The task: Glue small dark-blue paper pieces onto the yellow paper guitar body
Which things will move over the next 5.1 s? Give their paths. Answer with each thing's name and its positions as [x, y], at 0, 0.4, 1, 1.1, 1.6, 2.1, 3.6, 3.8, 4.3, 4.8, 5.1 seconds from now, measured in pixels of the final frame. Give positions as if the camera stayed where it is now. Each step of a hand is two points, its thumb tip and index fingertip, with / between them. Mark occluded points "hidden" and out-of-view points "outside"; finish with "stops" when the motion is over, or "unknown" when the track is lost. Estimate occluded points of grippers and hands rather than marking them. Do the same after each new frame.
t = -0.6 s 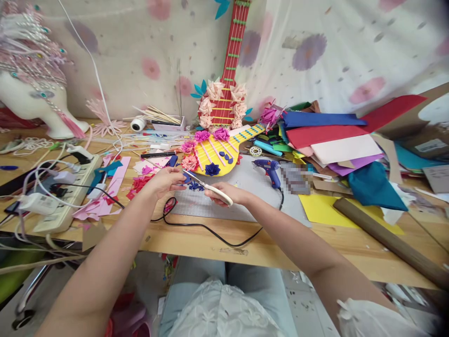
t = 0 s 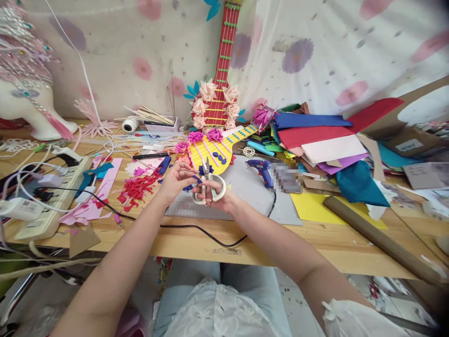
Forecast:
white-handled scissors: [208, 182] [211, 179] [226, 172] [227, 171] [228, 181] [230, 181] [227, 185] [227, 185] [228, 186] [218, 189] [236, 176]
small dark-blue paper piece: [196, 178] [198, 178] [208, 177] [210, 177] [208, 167] [212, 165] [205, 172] [205, 172] [204, 174] [195, 184] [199, 182]
left hand: [199, 180]/[190, 170] [199, 185]/[192, 172] [209, 177]/[198, 175] [210, 176]/[200, 174] [207, 164]/[197, 166] [211, 167]/[204, 167] [205, 172]/[199, 170] [205, 173]/[201, 169] [204, 174]/[201, 170] [196, 182]/[186, 176] [199, 182]/[187, 179]
right hand: [199, 181]/[198, 184] [200, 183]/[202, 181] [211, 177]/[217, 175] [212, 176]/[218, 175] [222, 186]/[230, 193] [221, 183]/[227, 193] [220, 188]/[227, 193] [220, 188]/[229, 193] [221, 191]/[230, 194] [213, 194]/[223, 198] [233, 180]/[237, 188]

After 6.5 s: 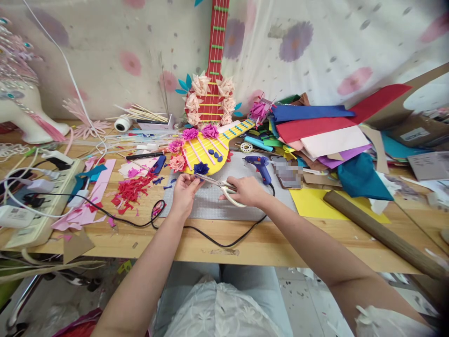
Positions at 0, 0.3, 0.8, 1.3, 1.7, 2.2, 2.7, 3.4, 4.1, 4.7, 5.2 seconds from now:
white-handled scissors: [222, 186] [223, 186] [225, 186] [245, 170] [246, 172] [248, 177] [247, 178] [245, 179] [251, 187] stops
yellow paper guitar: [208, 152] [208, 152] [208, 152] [208, 152] [208, 152] [208, 152] [208, 152] [208, 152] [208, 151] [211, 156] [215, 159]
small dark-blue paper piece: [197, 177] [197, 177] [199, 176] [207, 187] [179, 180] [242, 193] [164, 176] [165, 172] [169, 171] [168, 169] [159, 170]
left hand: [200, 179]/[189, 180] [201, 178]/[189, 179] [201, 178]/[190, 180] [208, 186]/[198, 185] [179, 179]/[170, 181] [245, 194]/[234, 189] [162, 177]/[153, 177] [162, 174]/[158, 174] [168, 172]/[165, 172] [167, 172]/[164, 171] [156, 170]/[154, 170]
right hand: [219, 195]/[230, 188] [220, 194]/[229, 188] [222, 192]/[232, 190] [239, 177]/[245, 176] [243, 177]/[250, 172] [243, 177]/[250, 170] [243, 177]/[250, 170] [243, 178]/[249, 173] [225, 167]/[227, 167] [225, 165]/[226, 165] [230, 169]/[227, 168]

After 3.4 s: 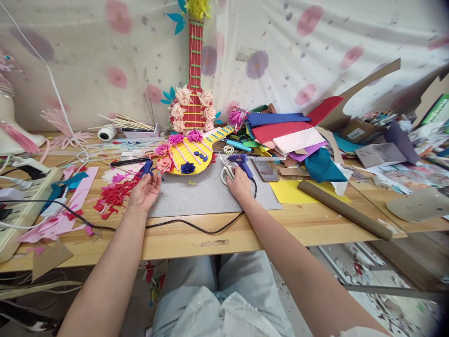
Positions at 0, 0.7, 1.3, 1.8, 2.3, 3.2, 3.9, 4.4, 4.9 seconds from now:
yellow paper guitar: [194, 153] [193, 152] [197, 157] [201, 160] [199, 159] [201, 159] stops
right hand: [228, 176]/[233, 172] [211, 166]/[212, 167] [210, 165]/[212, 165] [215, 169]/[212, 168] [213, 169]/[212, 168] [214, 169]/[218, 162] [214, 169]/[218, 162] [217, 167]/[218, 164] [220, 167]/[222, 163]

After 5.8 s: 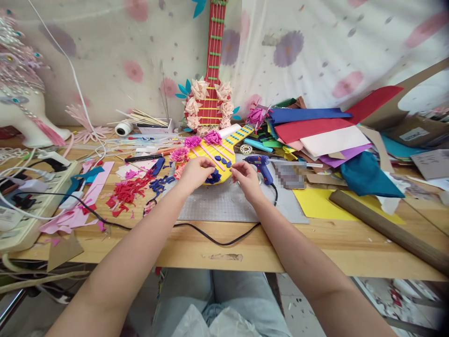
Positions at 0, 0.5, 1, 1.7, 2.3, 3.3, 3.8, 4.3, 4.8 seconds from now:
small dark-blue paper piece: [215, 168] [221, 162] stops
left hand: [214, 169]/[216, 167] [221, 161]/[221, 162] [219, 162]/[217, 162] [220, 161]/[217, 161] [219, 162]/[217, 162] [217, 162]/[215, 163] [219, 160]/[218, 158] stops
right hand: [230, 168]/[232, 167] [221, 167]/[225, 161] [218, 165]/[222, 162] [219, 163]/[224, 160] stops

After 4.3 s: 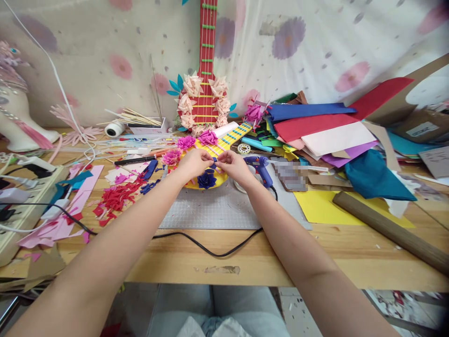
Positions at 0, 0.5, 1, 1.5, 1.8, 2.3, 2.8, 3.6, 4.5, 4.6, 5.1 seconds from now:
blue hot glue gun: [260, 165] [260, 165] [260, 165] [260, 165] [260, 165] [260, 165] [260, 165] [260, 165] [259, 165] [258, 164] [241, 174]
small dark-blue paper piece: [215, 164] [215, 164] [215, 163] [218, 162] [218, 163] [215, 164] [213, 165] [212, 165] [191, 172] [191, 173] [197, 176]
left hand: [214, 164]/[213, 163] [214, 162]/[213, 160] [214, 160]/[210, 161] [211, 166]/[210, 165] [211, 156]/[210, 156] [214, 165]/[212, 163] [212, 168]/[209, 162] [204, 157]/[201, 152] [192, 173]/[188, 171] [191, 173]/[187, 171] [198, 176]/[186, 171]
right hand: [214, 163]/[218, 160] [216, 163]/[220, 160] [215, 164]/[219, 160] [218, 162]/[223, 159] [217, 160]/[223, 158] [212, 164]/[218, 159] [214, 165]/[219, 161] [215, 169]/[211, 163] [255, 170]/[265, 171] [250, 168]/[258, 169] [234, 181]/[237, 186]

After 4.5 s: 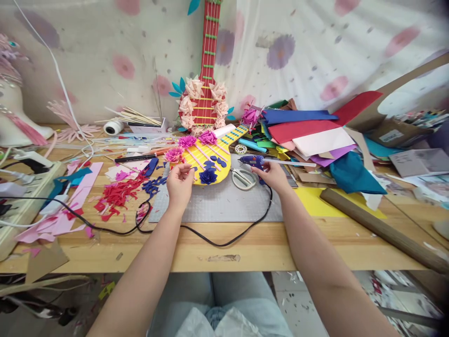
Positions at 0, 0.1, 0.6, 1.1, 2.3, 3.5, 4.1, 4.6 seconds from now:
blue hot glue gun: [255, 163] [255, 163] [242, 170] [234, 173] [234, 173] [259, 163] stops
small dark-blue paper piece: [194, 168] [194, 169] [199, 172] [201, 173] [203, 173] [213, 165] [218, 166] [220, 169]
left hand: [195, 169]/[191, 167] [194, 169]/[190, 167] [201, 172]/[189, 168] [202, 172]/[191, 168] [204, 172]/[192, 169] [212, 171]/[210, 149] [220, 173]/[227, 155] [220, 174]/[222, 152]
right hand: [252, 168]/[261, 169] [248, 166]/[254, 168] [235, 176]/[237, 182] [229, 180]/[232, 183] [228, 180]/[232, 181] [255, 174]/[266, 172] [221, 178]/[223, 168] [221, 173]/[228, 166]

